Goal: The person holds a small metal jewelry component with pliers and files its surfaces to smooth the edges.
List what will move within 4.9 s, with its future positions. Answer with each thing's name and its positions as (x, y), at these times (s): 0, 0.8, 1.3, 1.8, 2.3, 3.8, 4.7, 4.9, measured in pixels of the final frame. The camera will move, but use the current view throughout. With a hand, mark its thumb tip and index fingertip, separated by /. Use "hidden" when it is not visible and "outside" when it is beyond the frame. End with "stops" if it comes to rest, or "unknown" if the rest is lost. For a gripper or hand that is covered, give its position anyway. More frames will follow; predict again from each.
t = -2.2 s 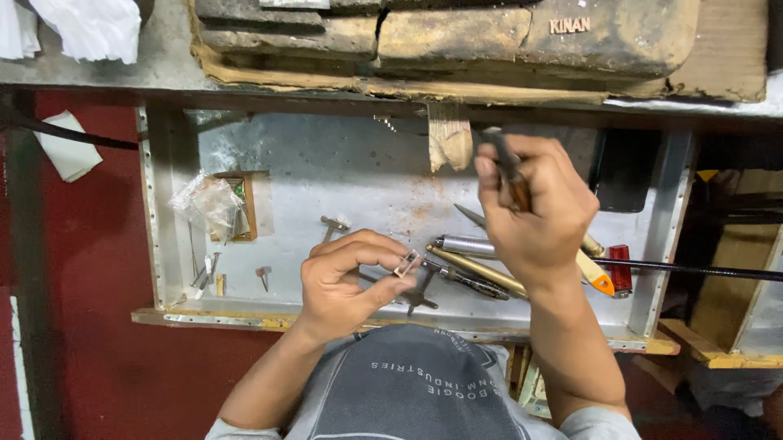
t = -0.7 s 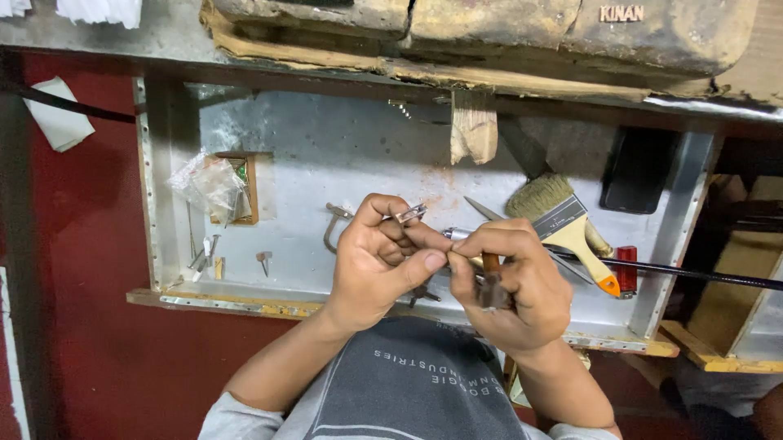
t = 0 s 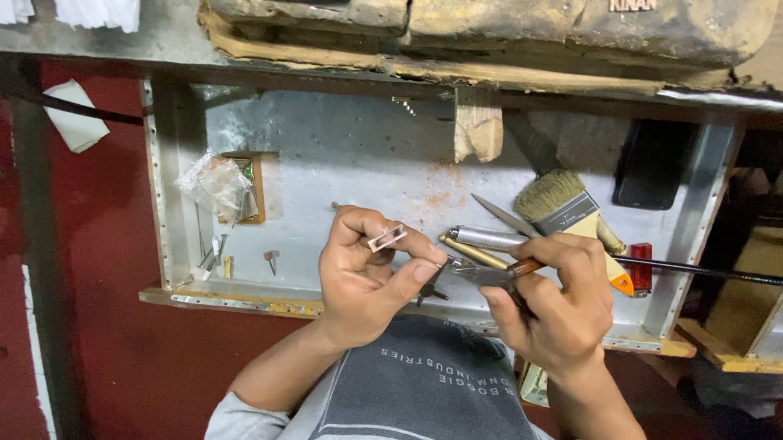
small silver ring with rectangular setting: (387, 238) (393, 241) (392, 237) (389, 223) (411, 286) (343, 206) (326, 238) (349, 247)
pliers with brown handles: (502, 276) (480, 288) (483, 288) (537, 292) (529, 293) hidden (489, 294) (481, 284)
left hand: (426, 266)/(388, 241) (432, 272)/(396, 243) (433, 270)/(396, 239) (421, 258)/(394, 229) (448, 281)/(404, 282) (385, 240)/(354, 209) (384, 257)/(335, 244) (405, 266)/(353, 252)
right hand: (487, 293)/(522, 288) (479, 301)/(495, 321) (477, 300)/(493, 308) (492, 296)/(523, 304) (469, 284)/(522, 324) (581, 371)/(481, 351) (475, 324)/(503, 301) (471, 298)/(509, 299)

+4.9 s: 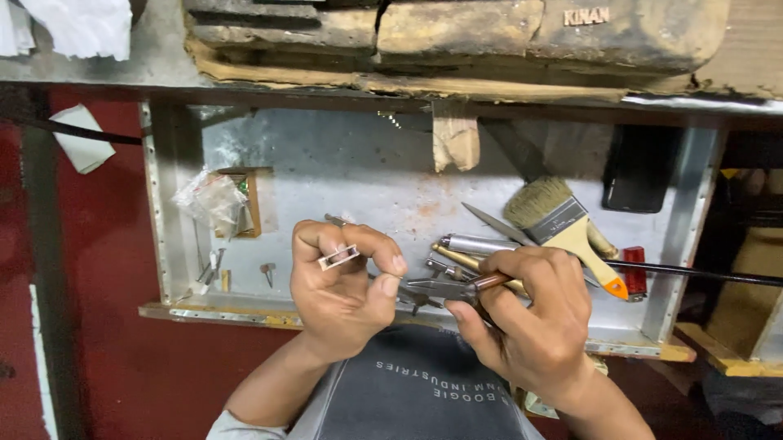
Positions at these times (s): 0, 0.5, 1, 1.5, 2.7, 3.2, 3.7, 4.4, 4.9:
small silver ring with rectangular setting: (339, 258) (355, 269) (419, 278) (436, 285) (429, 287) (427, 285) (428, 290) (426, 300) (428, 300)
pliers with brown handles: (467, 291) (469, 287) (469, 305) (473, 309) (473, 309) (478, 309) (478, 310) stops
left hand: (394, 275)/(343, 263) (403, 278)/(354, 266) (428, 293)/(410, 276) (435, 295)/(420, 279) (433, 290)/(416, 285) (430, 292)/(415, 283) (431, 300)/(415, 289) stops
right hand: (457, 305)/(495, 305) (455, 297)/(494, 303) (471, 319)/(493, 331) (476, 321)/(503, 336) (468, 323)/(498, 328) (463, 318)/(504, 328) (464, 322)/(501, 328) stops

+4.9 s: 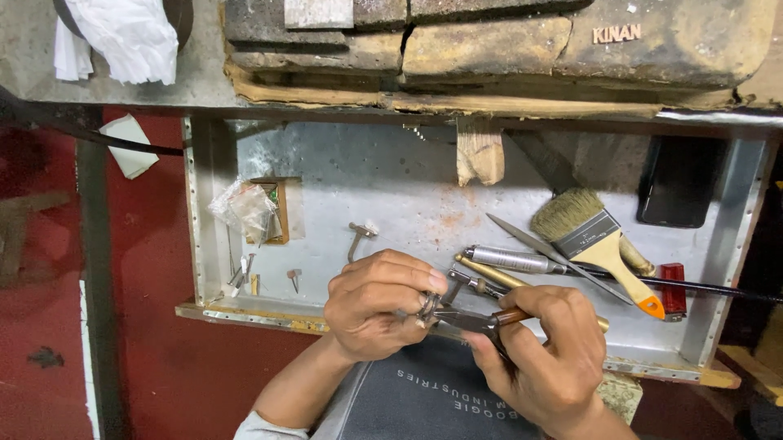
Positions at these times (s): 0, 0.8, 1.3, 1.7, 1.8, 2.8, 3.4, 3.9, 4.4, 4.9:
small silver ring with rectangular setting: (428, 307) (428, 298) (426, 269) (428, 274) (430, 273) (429, 276) (337, 198) stops
pliers with brown handles: (485, 324) (487, 318) (496, 295) (495, 295) (494, 296) (483, 297) (480, 284) (445, 271) (433, 311) (420, 304)
left hand: (437, 313)/(423, 301) (438, 302)/(428, 294) (428, 293)/(434, 284) (444, 299)/(429, 281) (448, 299)/(430, 280) (444, 298)/(427, 281) (342, 204)/(333, 203) (451, 283)/(471, 266) (435, 313)/(453, 306) (412, 308)/(449, 298)
right hand: (471, 334)/(512, 340) (471, 329)/(514, 335) (483, 313)/(517, 317) (480, 312)/(513, 317) (479, 312)/(512, 317) (474, 315)/(505, 325) (482, 298)/(497, 326) (470, 287)/(459, 298) (483, 306)/(478, 298) (487, 304)/(478, 303)

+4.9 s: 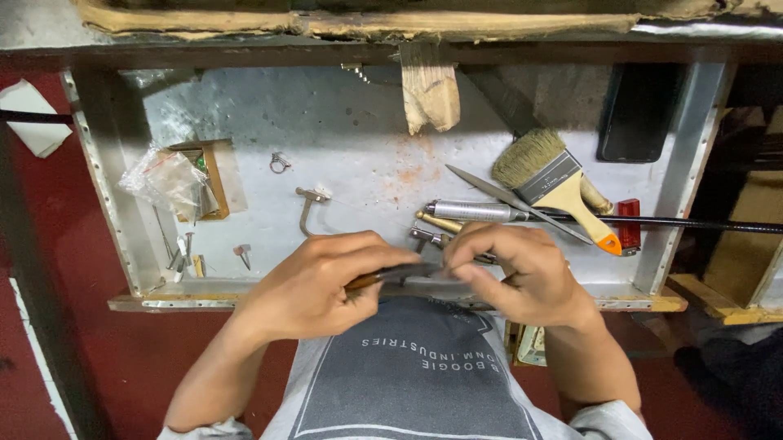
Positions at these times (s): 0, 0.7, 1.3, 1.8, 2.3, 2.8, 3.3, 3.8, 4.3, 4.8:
pliers with brown handles: (385, 275) (390, 238) (388, 241) (405, 269) (406, 275) (408, 279) (408, 279) (375, 242) (368, 196) (393, 171)
pointed metal hand file: (514, 203) (514, 203) (514, 203) (514, 203) (514, 203) (514, 203) (514, 203) (514, 203) (509, 199) (497, 213)
left hand: (378, 280)/(417, 265) (423, 262)/(419, 230) (418, 260)/(414, 233) (380, 295)/(433, 243) (373, 297)/(434, 251) (372, 296)/(436, 253) (372, 296)/(435, 253) (371, 267)/(399, 223) (363, 221)/(378, 170) (377, 198)/(401, 147)
right hand: (457, 267)/(448, 267) (434, 255)/(428, 259) (436, 254)/(429, 255) (458, 259)/(461, 252) (455, 267)/(458, 257) (454, 274)/(459, 262) (454, 276)/(458, 263) (550, 194)/(539, 199) (553, 232)/(543, 214) (500, 253)/(498, 231)

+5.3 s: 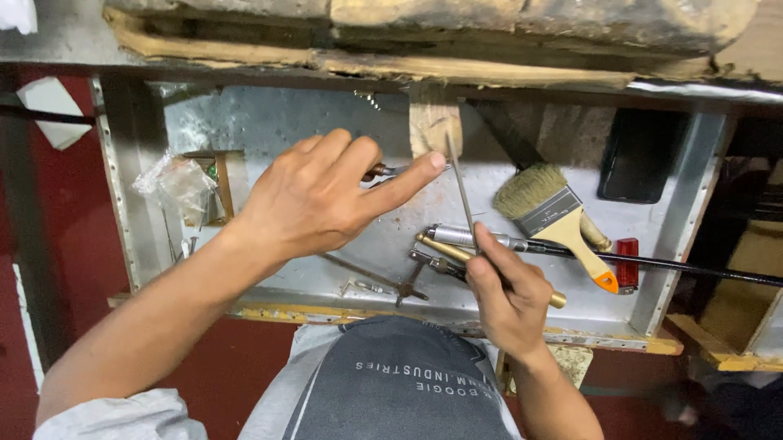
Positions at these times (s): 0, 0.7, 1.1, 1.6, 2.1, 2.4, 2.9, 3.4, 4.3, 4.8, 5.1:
pliers with brown handles: (387, 172) (383, 174) (386, 174) (386, 175) (387, 173) (387, 172) (387, 170) (386, 172) (431, 164) (427, 156) (431, 162)
pointed metal hand file: (466, 208) (465, 214) (465, 210) (462, 199) (461, 171) (461, 187) (479, 216) (464, 206) (456, 188) (461, 191) (452, 186)
left hand: (359, 160)/(439, 161) (366, 163)/(437, 161) (363, 161)/(439, 161) (366, 161)/(440, 163) (371, 162)/(438, 160) (373, 161)/(439, 161) (362, 153)/(437, 162) (369, 159)/(436, 165) (405, 187)/(421, 161) (393, 188)/(413, 156) (398, 191)/(417, 160)
right hand: (474, 260)/(481, 229) (470, 264)/(479, 233) (469, 262)/(479, 231) (466, 257)/(478, 226) (464, 234)/(479, 203) (468, 248)/(479, 217) (486, 275)/(495, 243) (470, 262)/(482, 232) (466, 252)/(480, 226) (473, 259)/(489, 233) (455, 245)/(473, 219)

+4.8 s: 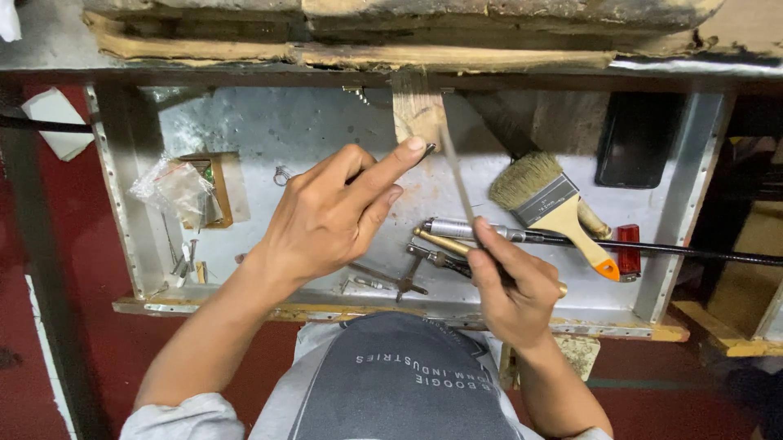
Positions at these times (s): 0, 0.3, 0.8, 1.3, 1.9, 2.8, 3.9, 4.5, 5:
small silver ring with rectangular setting: (281, 177) (281, 177) (281, 177) (281, 177) (281, 177) (281, 177) (281, 177) (281, 177) (387, 258)
pliers with brown handles: (423, 152) (428, 157) (426, 157) (399, 183) (472, 280) (475, 300) (472, 297) (472, 278) (457, 291)
pointed metal hand file: (459, 186) (450, 181) (451, 182) (528, 194) (544, 223) stops
left hand: (391, 185)/(408, 152) (396, 188)/(413, 156) (384, 193)/(414, 152) (395, 211)/(418, 166) (448, 266)/(459, 244) (427, 267)/(444, 264) (424, 271)/(437, 262) (313, 185)/(287, 151) (386, 275)/(395, 236)
right hand: (474, 254)/(488, 226) (456, 240)/(472, 213) (479, 242)/(481, 208) (541, 239)/(547, 224) (480, 304)/(472, 294) (487, 319)/(483, 311) (483, 316)/(481, 313) (481, 300)/(492, 300) (464, 316)/(482, 304)

